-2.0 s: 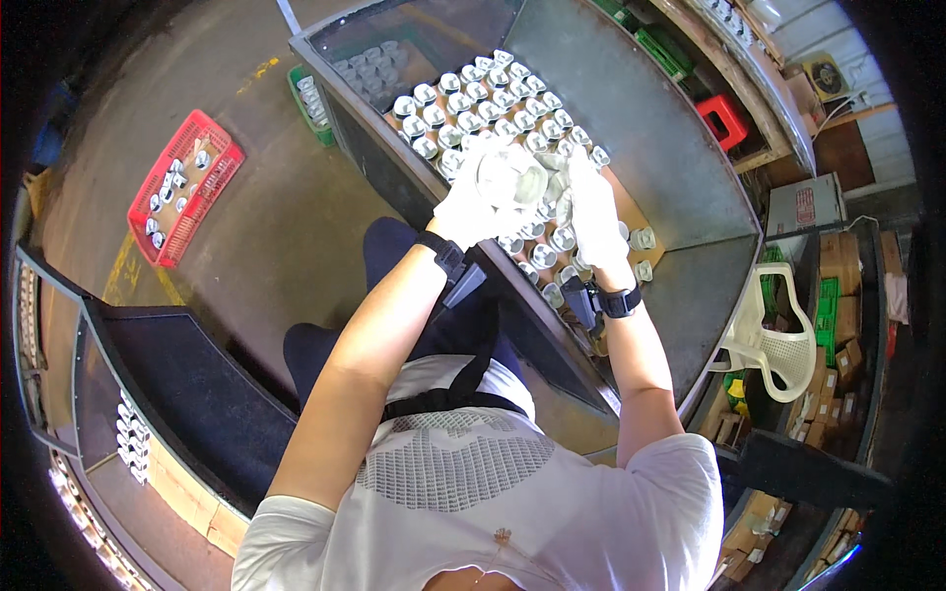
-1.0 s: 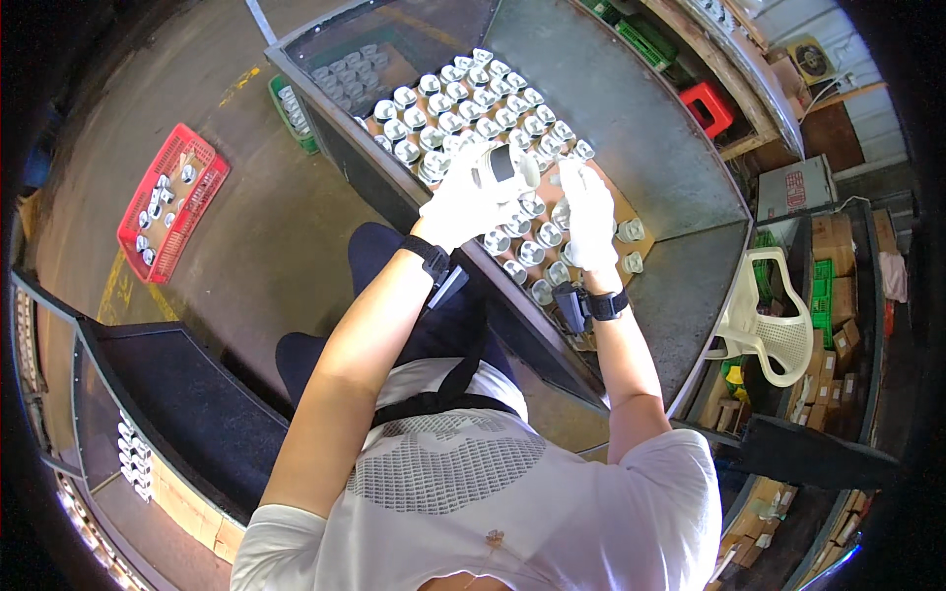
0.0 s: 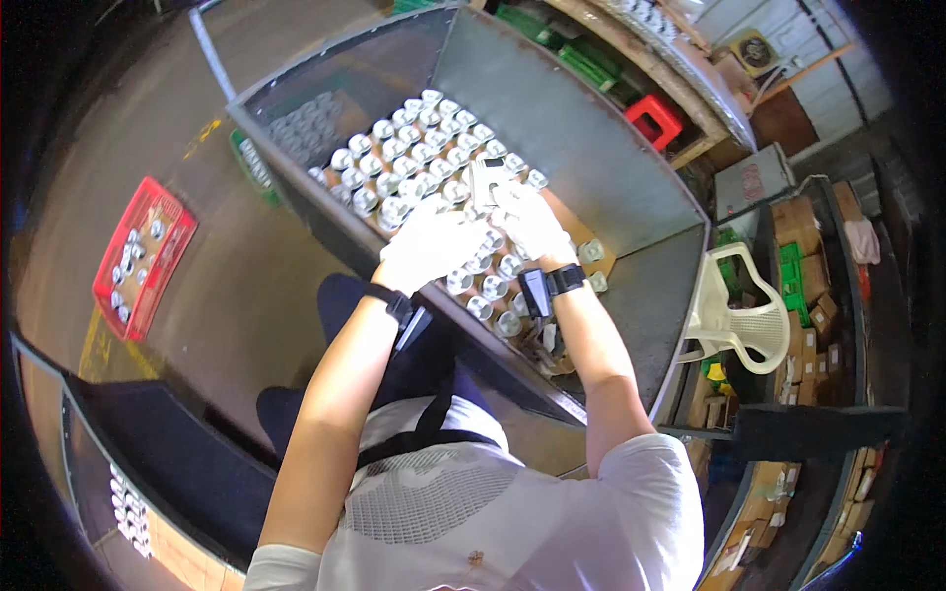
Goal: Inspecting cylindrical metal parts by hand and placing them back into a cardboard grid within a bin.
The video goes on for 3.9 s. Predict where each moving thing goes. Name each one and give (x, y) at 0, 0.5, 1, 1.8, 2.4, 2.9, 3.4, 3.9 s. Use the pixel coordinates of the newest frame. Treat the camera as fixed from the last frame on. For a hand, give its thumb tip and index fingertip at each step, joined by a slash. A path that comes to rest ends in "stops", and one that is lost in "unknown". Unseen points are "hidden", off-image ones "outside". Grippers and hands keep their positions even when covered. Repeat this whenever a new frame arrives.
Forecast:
silver metal piston: (489, 180) (520, 158) (518, 177) (469, 192) (444, 203) (438, 206) (446, 208) (510, 179)
left hand: (469, 241)/(478, 228) (467, 247)/(479, 233) (466, 245)/(475, 233) (466, 254)/(476, 241) (474, 219)/(481, 199) (444, 207)/(458, 191) (463, 217)/(462, 197) (451, 237)/(451, 226)
right hand: (499, 211)/(494, 194) (534, 173)/(527, 164) (531, 182)/(522, 176) (500, 191)/(484, 184) (461, 200)/(450, 196) (481, 173)/(471, 166) (465, 219)/(451, 205) (518, 193)/(510, 181)

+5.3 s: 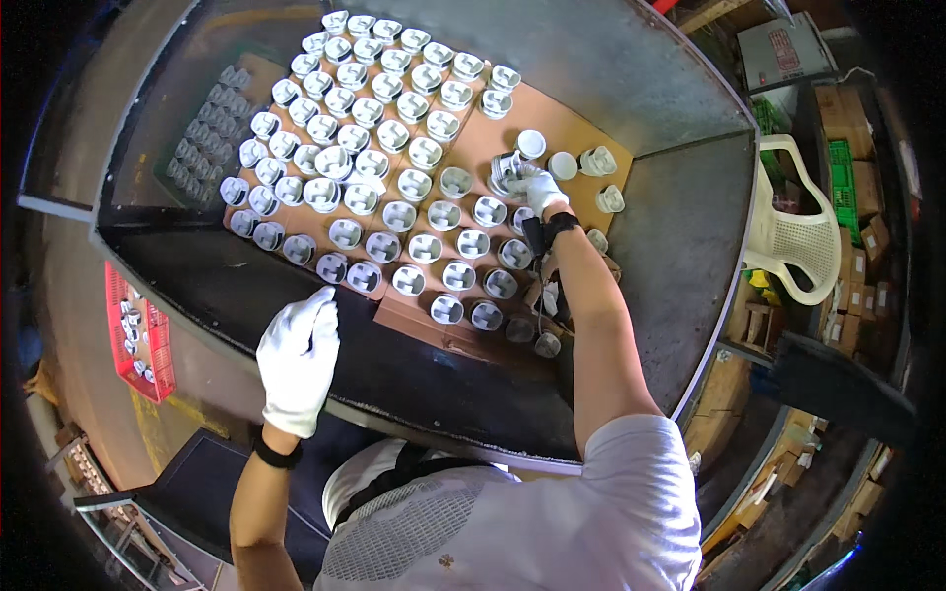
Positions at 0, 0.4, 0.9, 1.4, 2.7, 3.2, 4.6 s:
silver metal piston: (507, 173) (534, 143) stops
silver metal piston: (497, 102) (497, 102) (497, 102) (489, 103) (445, 184) (405, 251) (349, 318)
left hand: (327, 316)/(328, 293) (328, 326)/(332, 304) (330, 325)/(332, 310) (335, 340)/(339, 318) (341, 315)/(339, 297) (384, 308)/(381, 253) (396, 336)/(343, 244)
right hand: (506, 186)/(505, 171) (537, 154)/(540, 149) (540, 154)/(539, 145) (494, 112)/(499, 105) (445, 206)/(441, 182) (431, 266)/(418, 212) (384, 287)/(371, 268)

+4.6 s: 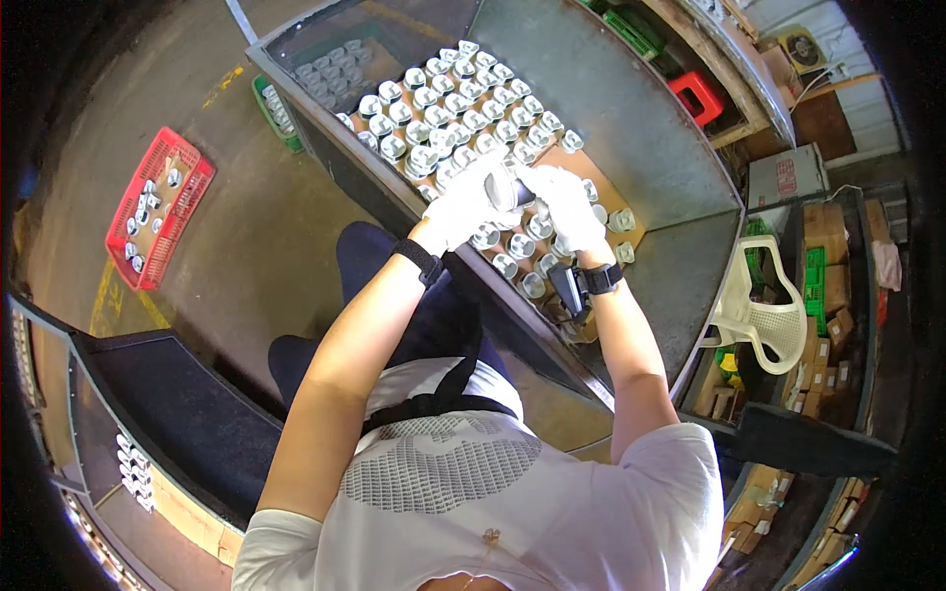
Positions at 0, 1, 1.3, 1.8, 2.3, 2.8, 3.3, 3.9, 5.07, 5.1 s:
silver metal piston: (507, 188) (494, 175) (493, 170) (508, 199) (564, 194) (537, 184) stops
silver metal piston: (571, 142) (571, 142) (571, 142) (571, 142) (571, 142) (571, 142) (571, 142) (564, 144) (528, 136) (528, 137)
left hand: (525, 219)/(509, 153) (517, 201)/(499, 162) (504, 188)/(494, 144) (496, 189)/(501, 166) (431, 155)/(446, 141) (417, 168)/(436, 151) (423, 181)/(442, 155) (428, 199)/(428, 196) (430, 165)/(432, 158) (428, 164)/(430, 157)
right hand: (527, 187)/(517, 177) (551, 182)/(541, 159) (521, 203)/(507, 186) (514, 206)/(506, 209) (569, 208)/(573, 206) (545, 191)/(546, 194) (564, 183)/(568, 183) (562, 147)/(567, 151) (534, 155)/(530, 137) (536, 157)/(532, 139)

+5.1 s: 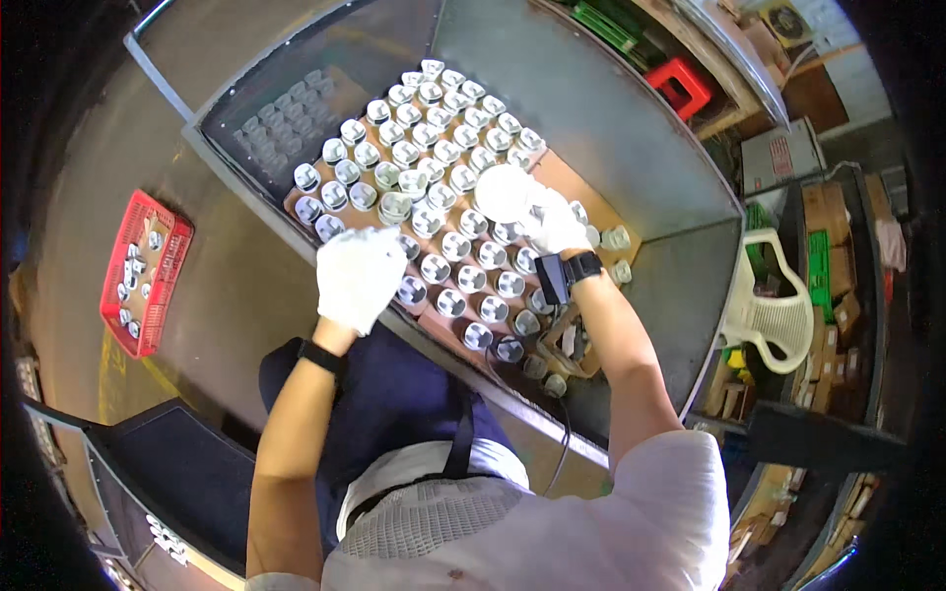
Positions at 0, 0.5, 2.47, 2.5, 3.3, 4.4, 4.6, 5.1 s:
silver metal piston: (503, 192) (498, 242) (462, 256) (466, 257) (555, 204) (540, 194) stops
left hand: (391, 247)/(393, 237) (506, 295)/(487, 223) (457, 254)/(454, 226) (451, 250)/(453, 225) (407, 277)/(428, 250) (410, 291)/(426, 254) stops
right hand: (515, 209)/(508, 188) (518, 260)/(505, 246) (514, 270)/(483, 276) (514, 278)/(477, 283) (556, 219)/(559, 218) (460, 257)/(458, 252) (416, 298)/(415, 299) (409, 314)/(408, 312)

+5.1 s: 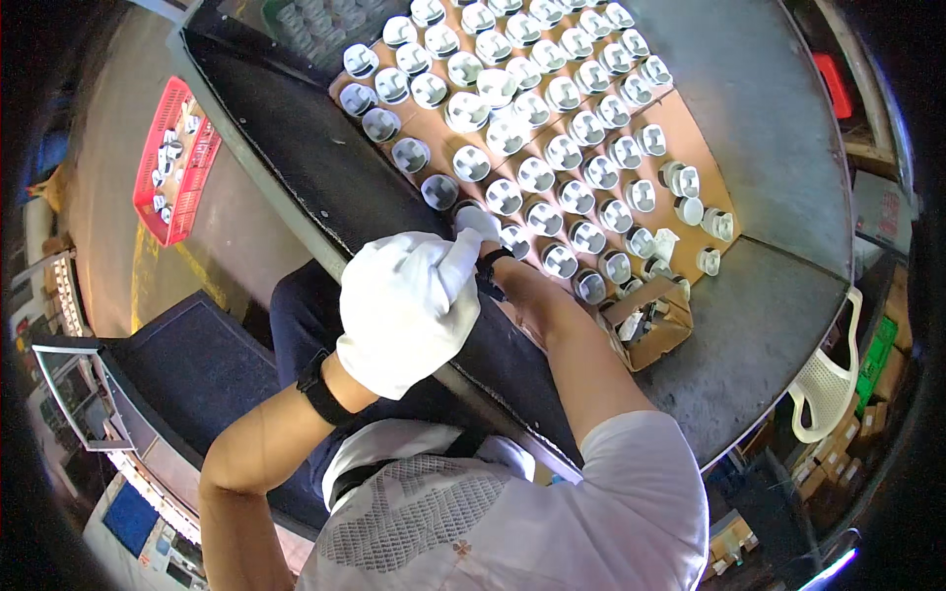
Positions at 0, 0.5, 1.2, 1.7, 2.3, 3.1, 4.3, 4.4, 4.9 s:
silver metal piston: (467, 216) (512, 214) (598, 329) (551, 357) (551, 326) (550, 358) (534, 369) (527, 376) (516, 366)
left hand: (454, 274)/(483, 239) (461, 260)/(475, 238) (549, 285)/(562, 222) (562, 338)/(592, 281) (547, 269)/(552, 212) (569, 249)/(581, 198) (556, 305)/(570, 225) (549, 306)/(575, 226) (545, 272)/(550, 188)
right hand: (462, 234)/(461, 230) (540, 205)/(536, 190) (623, 229)/(615, 198) (597, 244)/(585, 212) (579, 267)/(574, 246) (588, 282)/(584, 244) stops

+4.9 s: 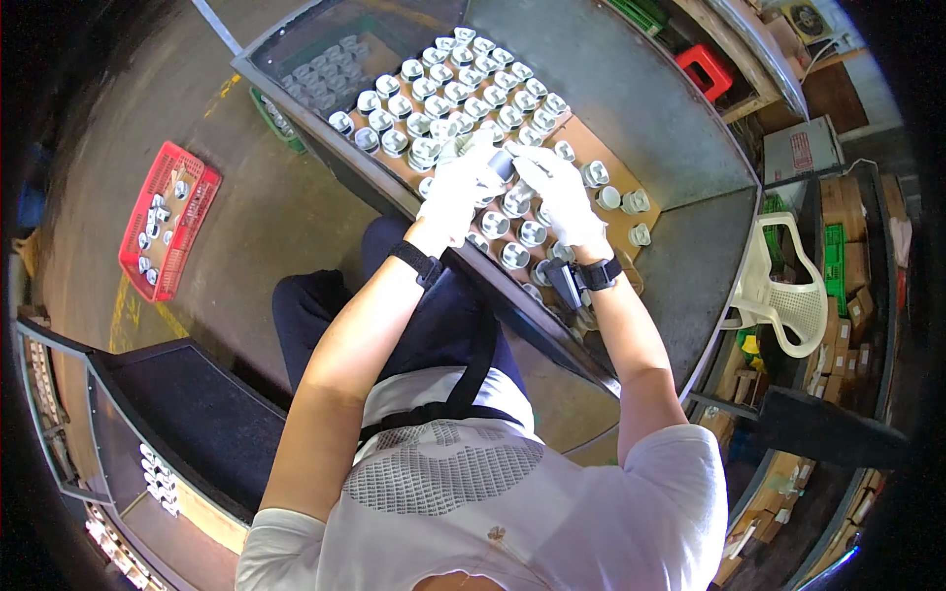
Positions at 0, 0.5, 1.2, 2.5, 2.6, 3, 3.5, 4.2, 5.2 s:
silver metal piston: (492, 164) (489, 160) (486, 162) (486, 161) (486, 160) (490, 161) (482, 146) (478, 137) (488, 160)
left hand: (498, 180)/(489, 140) (492, 164)/(480, 125) (494, 155)/(475, 131) (485, 159)/(489, 135) (485, 162)/(488, 135) (491, 175)/(493, 138) (499, 147)/(514, 140) (482, 124)/(486, 125) (487, 171)/(476, 136)
right hand: (525, 171)/(514, 158) (534, 174)/(522, 167) (513, 178)/(513, 176) (512, 174)/(511, 175) (512, 174)/(511, 173) (531, 168)/(518, 166) (510, 148)/(520, 152) (496, 133)/(506, 123) (506, 148)/(489, 141)

